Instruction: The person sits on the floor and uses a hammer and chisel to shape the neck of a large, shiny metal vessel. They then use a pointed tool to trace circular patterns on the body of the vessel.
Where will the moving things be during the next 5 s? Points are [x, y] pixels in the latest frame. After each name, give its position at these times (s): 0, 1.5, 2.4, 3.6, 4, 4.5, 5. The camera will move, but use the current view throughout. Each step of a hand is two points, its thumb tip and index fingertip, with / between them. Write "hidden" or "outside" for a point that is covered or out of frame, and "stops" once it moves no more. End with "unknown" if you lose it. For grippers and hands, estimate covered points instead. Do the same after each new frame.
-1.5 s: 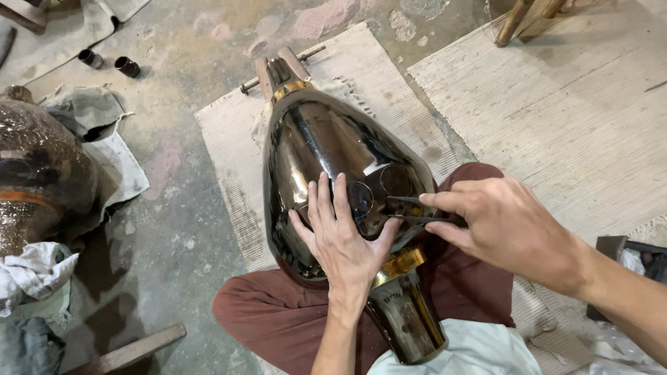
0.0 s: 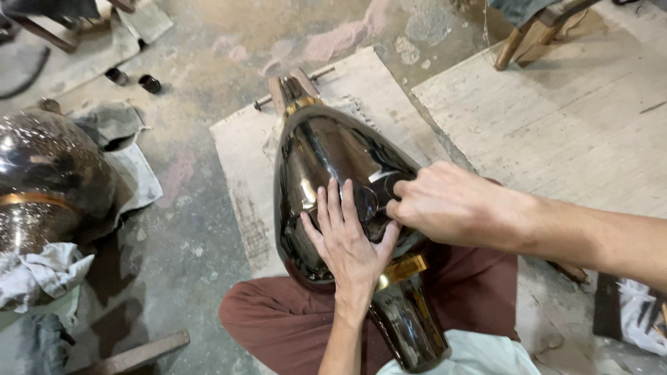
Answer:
metal divider compass: [394, 205] [395, 207] hidden hidden [414, 229] [428, 233] [391, 221]
left hand: [395, 227]/[345, 181] [394, 225]/[348, 182] [394, 224]/[344, 183] [400, 250]/[342, 187] [395, 250]/[340, 188] [406, 225]/[405, 217] [380, 241]/[330, 170]
right hand: [410, 215]/[403, 209] [418, 220]/[405, 210] [410, 207]/[413, 203] [417, 216]/[404, 202] [435, 241]/[432, 229] [413, 221]/[430, 222] [408, 232]/[415, 241]

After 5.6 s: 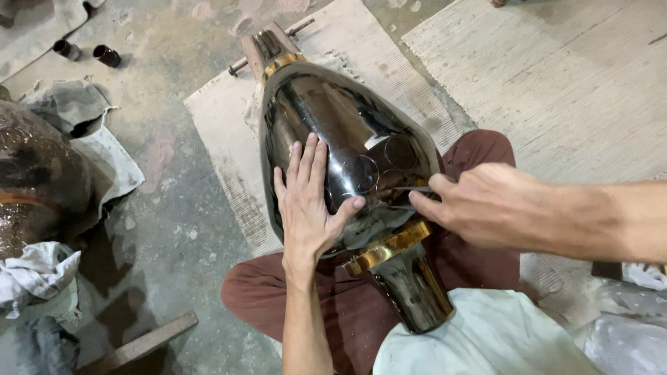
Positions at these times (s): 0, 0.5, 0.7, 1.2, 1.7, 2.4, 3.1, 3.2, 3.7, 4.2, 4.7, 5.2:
metal divider compass: [417, 198] [408, 197] [425, 186] [468, 159] [451, 151] [454, 197] [446, 196] [447, 196] [446, 199] [412, 194] [401, 191] [389, 189]
left hand: [370, 201]/[319, 141] [368, 216]/[317, 150] [359, 211]/[313, 148] [264, 218]/[263, 180] [260, 219]/[251, 183] [401, 222]/[345, 174] [408, 210]/[356, 161] [408, 210]/[355, 162] [405, 210]/[355, 165] [402, 207]/[351, 162] [398, 211]/[345, 163] [373, 218]/[317, 163]
right hand: [459, 208]/[411, 188] [437, 200]/[417, 189] [424, 191]/[443, 175] [439, 161]/[428, 159] [434, 137]/[427, 138] [465, 219]/[464, 182] [450, 222]/[441, 186] [449, 221]/[441, 185] [446, 224]/[445, 183] [443, 196]/[415, 186] [423, 194]/[398, 180] [427, 175]/[392, 175]

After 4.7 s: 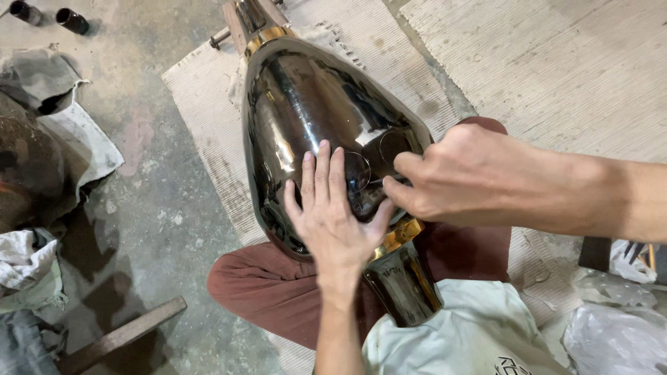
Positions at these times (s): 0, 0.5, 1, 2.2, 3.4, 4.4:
metal divider compass: [394, 181] [381, 178] [414, 176] hidden hidden [436, 127]
left hand: [390, 201]/[336, 151] [364, 207]/[306, 149] [375, 190]/[312, 138] [294, 161]/[278, 132] [279, 172]/[262, 142] [239, 203]/[248, 173]
right hand: [416, 185]/[391, 169] [421, 164]/[385, 163] [427, 185]/[445, 196] [437, 194]/[410, 175] [433, 180]/[438, 176] [420, 121]/[423, 132]

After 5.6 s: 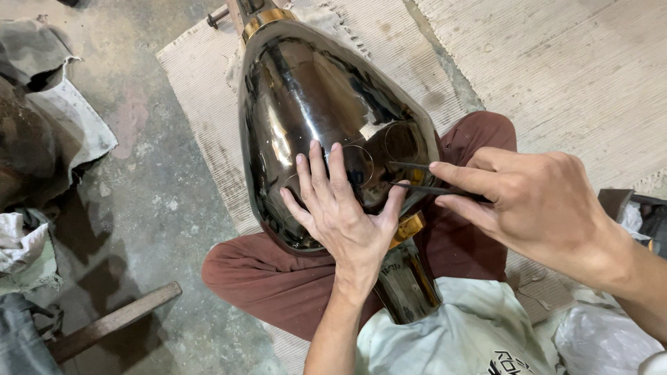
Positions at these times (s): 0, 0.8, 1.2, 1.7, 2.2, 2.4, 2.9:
metal divider compass: [438, 180] [440, 180] [439, 181] [399, 172] [416, 160] [422, 155] [425, 180]
left hand: [399, 189]/[333, 146] [400, 189]/[331, 145] [400, 188]/[331, 145] [393, 182]/[331, 137] [394, 190]/[343, 134] [408, 195]/[348, 135] [420, 198]/[374, 130]
right hand: [439, 208]/[435, 167] [438, 203]/[443, 164] [438, 205]/[442, 164] [432, 168]/[412, 152] [421, 182]/[421, 155] [451, 168]/[407, 147] [427, 170]/[445, 190]

